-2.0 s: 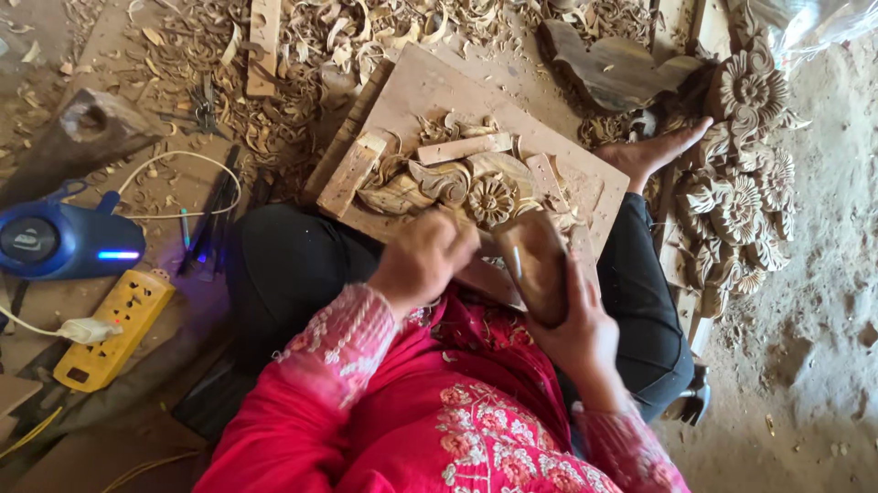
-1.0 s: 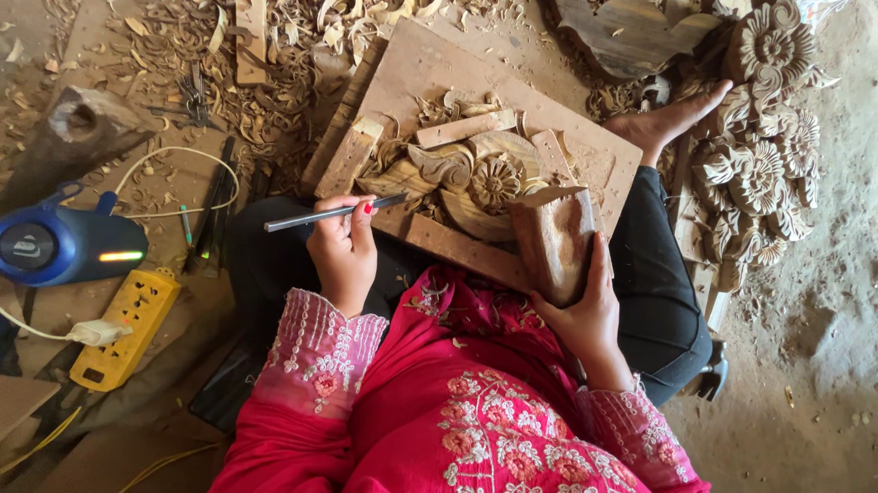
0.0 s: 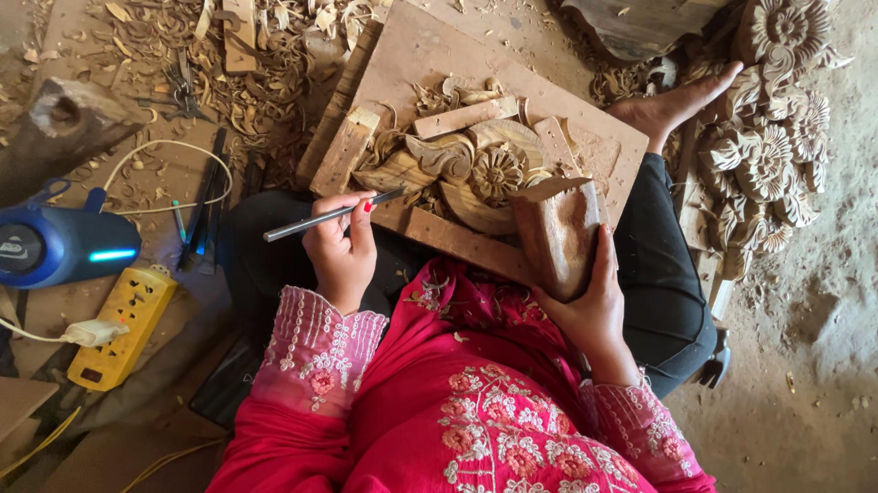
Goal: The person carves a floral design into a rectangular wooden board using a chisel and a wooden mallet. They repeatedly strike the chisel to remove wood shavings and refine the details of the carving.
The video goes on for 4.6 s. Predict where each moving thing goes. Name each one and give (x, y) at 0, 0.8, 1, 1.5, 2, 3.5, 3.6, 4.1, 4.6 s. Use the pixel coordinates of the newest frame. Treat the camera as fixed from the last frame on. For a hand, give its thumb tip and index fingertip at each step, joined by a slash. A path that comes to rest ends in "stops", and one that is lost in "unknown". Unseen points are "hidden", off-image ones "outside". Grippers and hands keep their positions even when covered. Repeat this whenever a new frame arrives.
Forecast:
steel carving chisel: (335, 214) (331, 219) (330, 220) (328, 223) hidden hidden hidden (248, 250) (287, 215)
wooden block mallet: (560, 237) (200, 234) (356, 227) (494, 183) (474, 189) (424, 375) (438, 370) (521, 222) (523, 220)
left hand: (367, 204)/(355, 198) (388, 186)/(378, 177) (386, 187)/(376, 175) (373, 206)/(365, 197) (428, 233)/(423, 223) (399, 242)/(398, 236) (396, 247)/(393, 232) (276, 233)/(270, 230) (322, 204)/(314, 203)
right hand: (536, 289)/(609, 227) (361, 251)/(275, 232) (412, 230)/(335, 246) (535, 218)/(589, 145) (521, 203)/(555, 161) (456, 420)/(422, 391) (476, 420)/(475, 364) (521, 284)/(559, 207) (515, 282)/(563, 205)

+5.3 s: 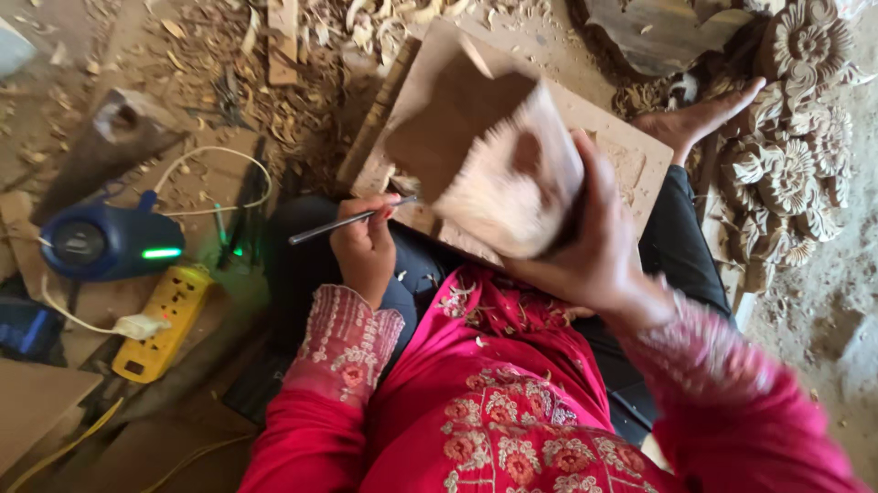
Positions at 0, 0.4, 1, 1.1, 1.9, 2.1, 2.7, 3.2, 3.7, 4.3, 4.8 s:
steel carving chisel: (353, 219) (352, 209) (358, 251) (340, 238) hidden hidden (353, 240) (394, 255) (430, 262) (305, 220) (350, 230)
wooden block mallet: (494, 162) (260, 121) (351, 151) (384, 137) (443, 163) (458, 184) (568, 223) (569, 251) (473, 362) (549, 297) (556, 286)
left hand: (382, 203)/(382, 199) (390, 199)/(390, 196) (391, 222)/(391, 220) (371, 222)/(368, 218) (420, 185)/(416, 167) (421, 201)/(420, 186) (394, 211)/(388, 205) (421, 228)/(412, 225) (434, 234)/(433, 232) (343, 205)/(336, 199) (383, 218)/(376, 213)
right hand: (494, 248)/(556, 153) (374, 158)/(293, 72) (401, 168)/(355, 100) (424, 160)/(418, 84) (481, 191)/(453, 145) (488, 204)/(470, 162) (592, 270)/(632, 215) (576, 298)/(632, 242) (515, 409)/(503, 367) (561, 352)/(586, 289) (565, 341)/(597, 277)

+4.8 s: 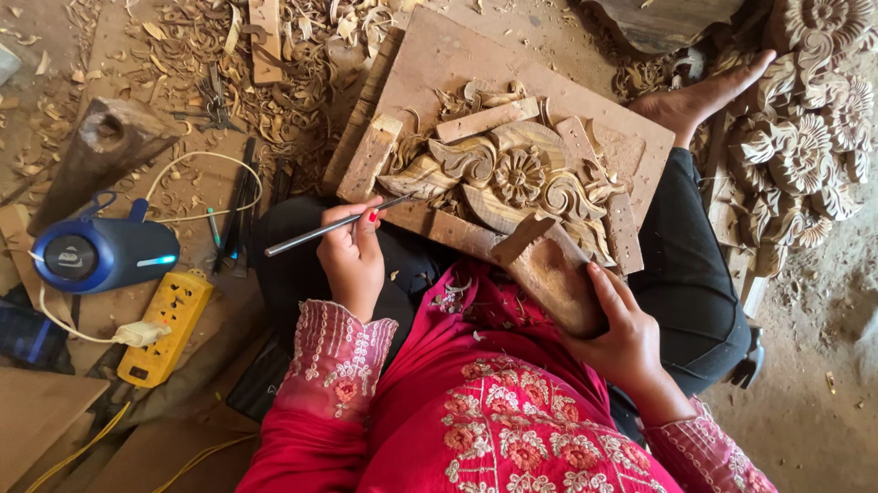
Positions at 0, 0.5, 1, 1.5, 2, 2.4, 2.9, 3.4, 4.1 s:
steel carving chisel: (338, 225) (369, 246) (391, 259) (418, 266) (354, 239) (306, 218) (310, 223) (308, 227) (309, 219)
wooden block mallet: (551, 274) (553, 279) (536, 302) (478, 428) (455, 358) (544, 287) (570, 271) stops
left hand: (370, 211)/(363, 207) (395, 223)/(386, 217) (411, 228)/(400, 225) (428, 238)/(420, 238) (393, 213)/(395, 213) (343, 202)/(336, 199) stops
right hand: (562, 329)/(592, 264) (561, 335)/(597, 270) (549, 357)/(587, 287) (518, 459)/(503, 424) (496, 392)/(451, 385) (563, 339)/(581, 279) (566, 326)/(616, 252) stops

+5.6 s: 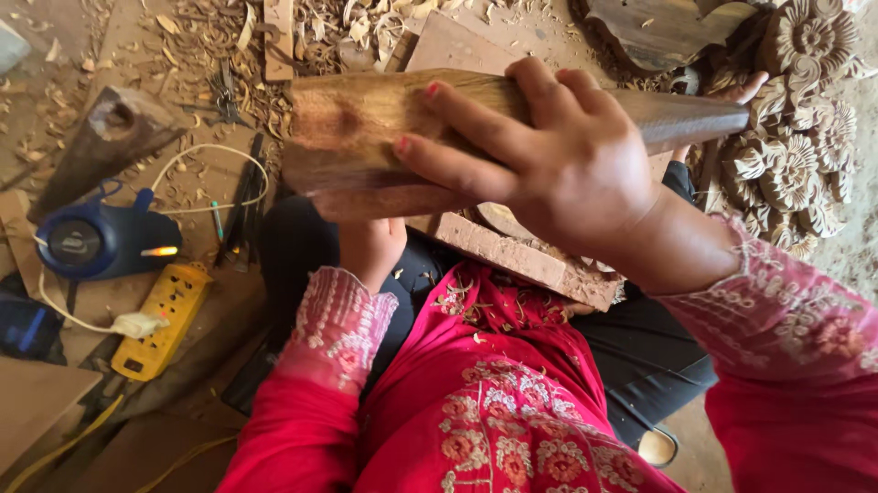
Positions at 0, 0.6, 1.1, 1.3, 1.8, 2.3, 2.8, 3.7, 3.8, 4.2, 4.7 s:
steel carving chisel: hidden (366, 202) (402, 215) (395, 217) (379, 220) (363, 224) (406, 248) (348, 245) (340, 245) (353, 226) (304, 212)
wooden block mallet: (473, 137) (589, 152) (593, 169) (546, 205) (512, 195) (610, 231) (610, 275) (548, 351) (562, 321) (600, 294) (596, 292)
left hand: (395, 199)/(390, 180) (407, 200)/(404, 194) (425, 208)/(420, 200) (416, 192)/(414, 183) (402, 201)/(397, 192) (400, 214)/(393, 208) (429, 228)/(419, 223) (394, 223)/(389, 224) (371, 218)/(361, 213) (392, 221)/(382, 215) (341, 202)/(330, 198)
right hand: (469, 163)/(403, 131) (591, 224)/(677, 130) (586, 239)/(697, 149) (559, 222)/(558, 219) (532, 218)/(530, 195) (618, 280)/(669, 220) (612, 322)/(675, 268) (561, 397)/(596, 350) (569, 375)/(606, 320) (590, 347)/(651, 285) (582, 343)/(647, 284)

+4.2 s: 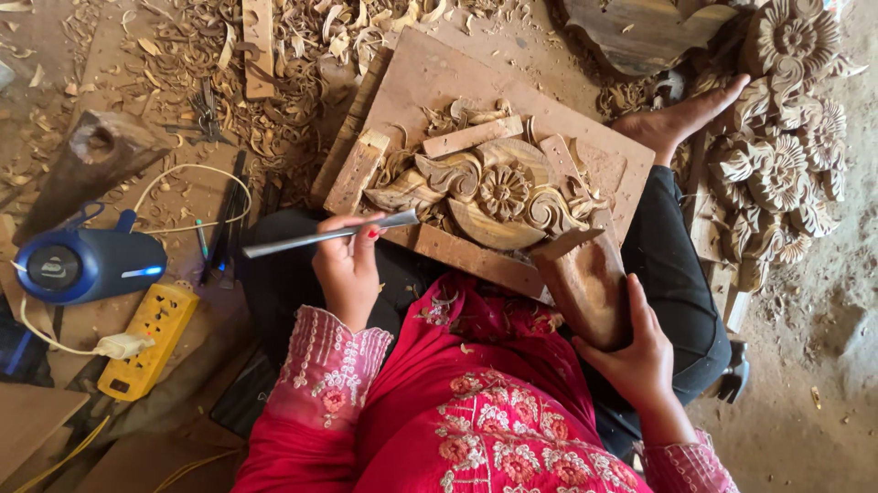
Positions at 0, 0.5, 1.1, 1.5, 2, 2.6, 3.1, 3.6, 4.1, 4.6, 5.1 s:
steel carving chisel: (331, 234) (282, 223) (333, 138) (331, 131) (348, 124) (374, 151) (363, 148) (369, 146) (362, 144) (349, 155) (344, 224)
wooden block mallet: (583, 288) (579, 286) (558, 263) (562, 263) (548, 197) (378, 18) (537, 218) (561, 245) (544, 229) (523, 215) (522, 208)
left hand: (370, 227)/(360, 221) (318, 211)/(307, 208) (362, 148)/(352, 145) (362, 143)/(352, 140) (373, 145)/(365, 138) (384, 159)/(376, 150) (383, 179)/(368, 165) (398, 184)/(385, 173) (392, 176)/(386, 167) (385, 184)/(382, 181) (377, 202)/(376, 201)
right hand: (577, 341)/(632, 276) (568, 337)/(629, 275) (544, 313)/(606, 255) (549, 314)/(611, 257) (538, 253)/(596, 182) (410, 44)/outside (544, 267)/(580, 190) (546, 296)/(607, 237) (543, 288)/(588, 223) (518, 274)/(570, 205) (521, 262)/(572, 191)

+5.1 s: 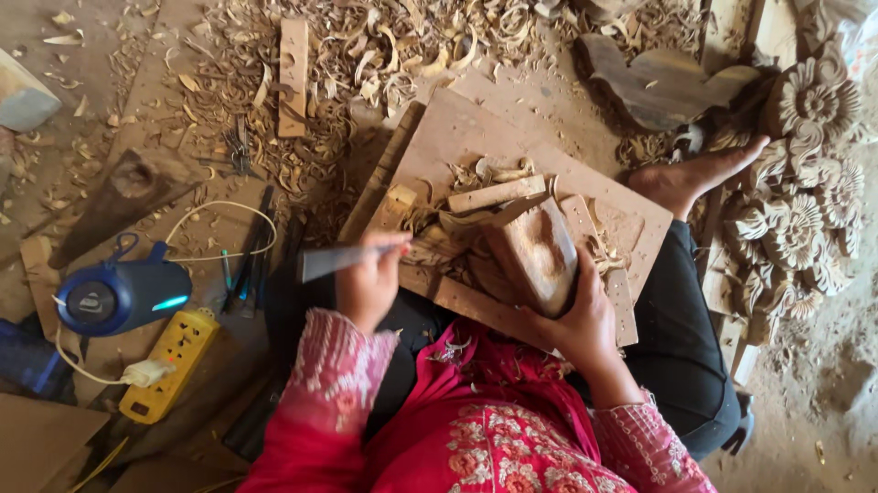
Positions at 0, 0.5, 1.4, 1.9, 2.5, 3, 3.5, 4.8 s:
steel carving chisel: (357, 256) (412, 311) (412, 309) (412, 309) (298, 248) (422, 236) (384, 203) (414, 163)
wooden block mallet: (531, 253) (539, 245) (531, 258) (459, 438) (433, 395) (571, 301) (570, 298) (592, 61)
left hand: (390, 237)/(389, 236) (423, 275)/(416, 272) (421, 264)/(414, 266) (423, 265)/(417, 270) (346, 223)/(347, 223) (421, 234)/(418, 231) (406, 216)/(410, 212) (421, 196)/(415, 189)
right hand: (525, 306)/(581, 242) (528, 301)/(585, 238) (530, 325)/(579, 257) (516, 385)/(507, 328) (483, 425)/(426, 390) (571, 357)/(597, 291) (565, 350)/(603, 284) (558, 93)/outside

